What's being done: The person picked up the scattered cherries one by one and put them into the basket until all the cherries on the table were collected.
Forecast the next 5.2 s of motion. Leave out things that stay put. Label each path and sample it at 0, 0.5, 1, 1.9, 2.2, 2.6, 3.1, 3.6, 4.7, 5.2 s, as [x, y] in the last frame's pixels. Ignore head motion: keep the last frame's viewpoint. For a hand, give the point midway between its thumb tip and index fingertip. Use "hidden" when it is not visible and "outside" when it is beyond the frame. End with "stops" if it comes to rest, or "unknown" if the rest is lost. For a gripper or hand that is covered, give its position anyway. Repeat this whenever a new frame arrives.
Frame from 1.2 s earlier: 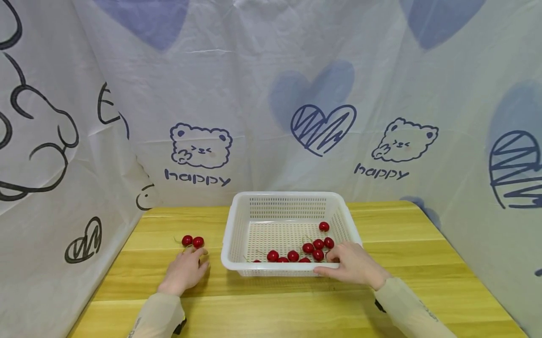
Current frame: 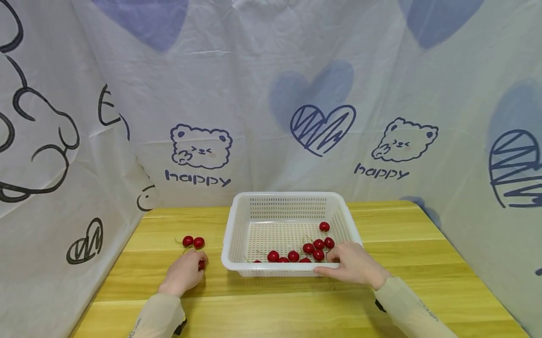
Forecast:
red cherry: [201, 265] [201, 260] [204, 251] [218, 226] [228, 224] [242, 226] [258, 229] [269, 234] [272, 242] [256, 222]
left hand: [206, 262] [208, 255] [212, 245] [225, 221] [234, 219] [247, 221] [262, 224] [272, 229] [277, 229] [276, 228]

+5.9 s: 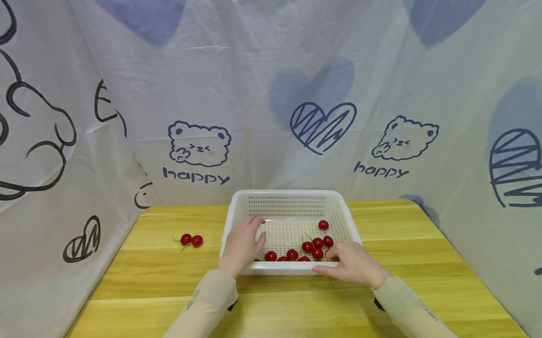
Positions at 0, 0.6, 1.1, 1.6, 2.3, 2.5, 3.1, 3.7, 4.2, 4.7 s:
left hand: [264, 224] [242, 217] [221, 214] [210, 219] [211, 231] [212, 235] [213, 238] [212, 239] [213, 240] [212, 244]

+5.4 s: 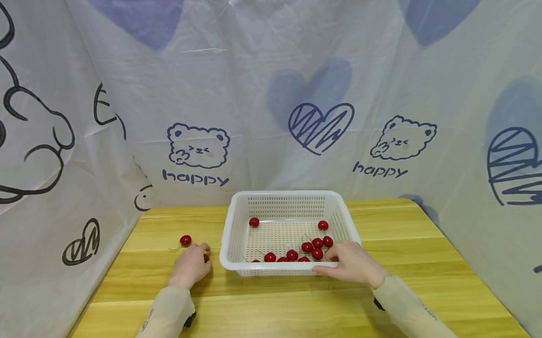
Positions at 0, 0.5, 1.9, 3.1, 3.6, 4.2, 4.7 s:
red cherry: [206, 257] [205, 256] [223, 225] [248, 237] [248, 239] [248, 239] [253, 252]
left hand: [211, 252] [211, 254] [230, 220] [254, 232] stops

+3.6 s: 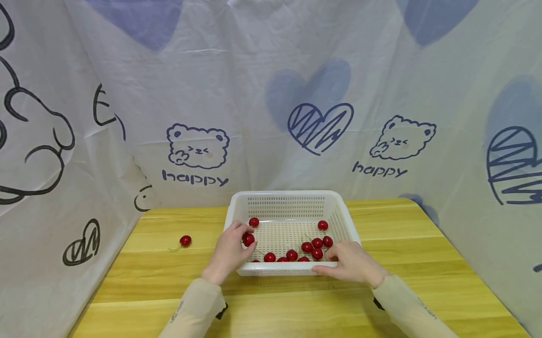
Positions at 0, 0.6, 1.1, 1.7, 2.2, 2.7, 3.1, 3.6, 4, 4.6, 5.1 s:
red cherry: [248, 239] [247, 239] [253, 252] stops
left hand: [254, 234] [253, 234] [253, 234] [251, 231] [244, 228] [236, 225] [228, 222] [218, 220] [212, 223] [208, 228] [206, 233]

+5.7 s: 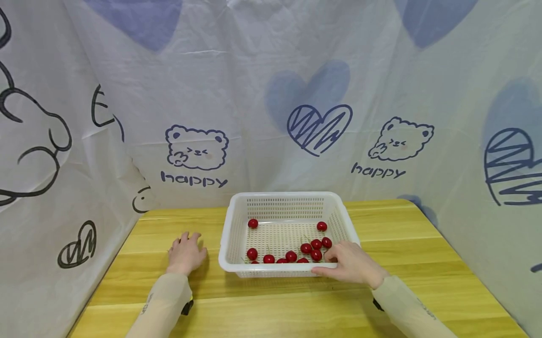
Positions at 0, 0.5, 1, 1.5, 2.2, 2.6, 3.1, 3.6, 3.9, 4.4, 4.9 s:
white plastic basket: [289, 233] [289, 233] [289, 233] [289, 233] [289, 233] [289, 233] [289, 233] [283, 234] [279, 235] stops
red cherry: hidden hidden hidden hidden hidden [196, 252] [197, 254] [192, 251] [193, 240] [211, 220] [239, 221]
left hand: [205, 237] [205, 239] [202, 239] [201, 242] [202, 248] [201, 252] [201, 255] [199, 247] [200, 234] [218, 215] [245, 216]
right hand: [320, 264] [320, 263] [319, 264] [319, 264] [319, 265] [319, 264] [319, 265] [313, 266] [309, 266] stops

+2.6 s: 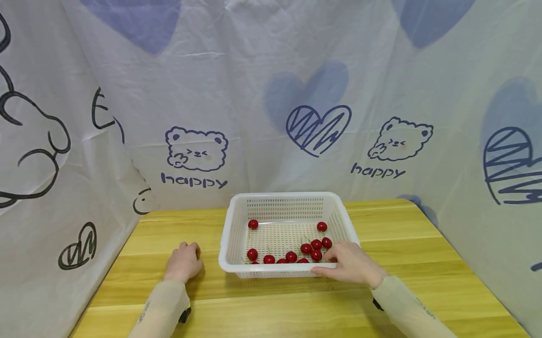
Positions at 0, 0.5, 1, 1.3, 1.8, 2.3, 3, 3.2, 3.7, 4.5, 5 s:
white plastic basket: [290, 234] [289, 234] [283, 235] [279, 235] stops
red cherry: [196, 253] [197, 255] [193, 252] [194, 241] [211, 221] [239, 222] [246, 235] [248, 236] [249, 237] [258, 240] [258, 240]
left hand: [201, 253] [202, 256] [199, 248] [200, 235] [218, 216] [245, 217] [252, 230] stops
right hand: [319, 265] [319, 265] [313, 266] [309, 266] stops

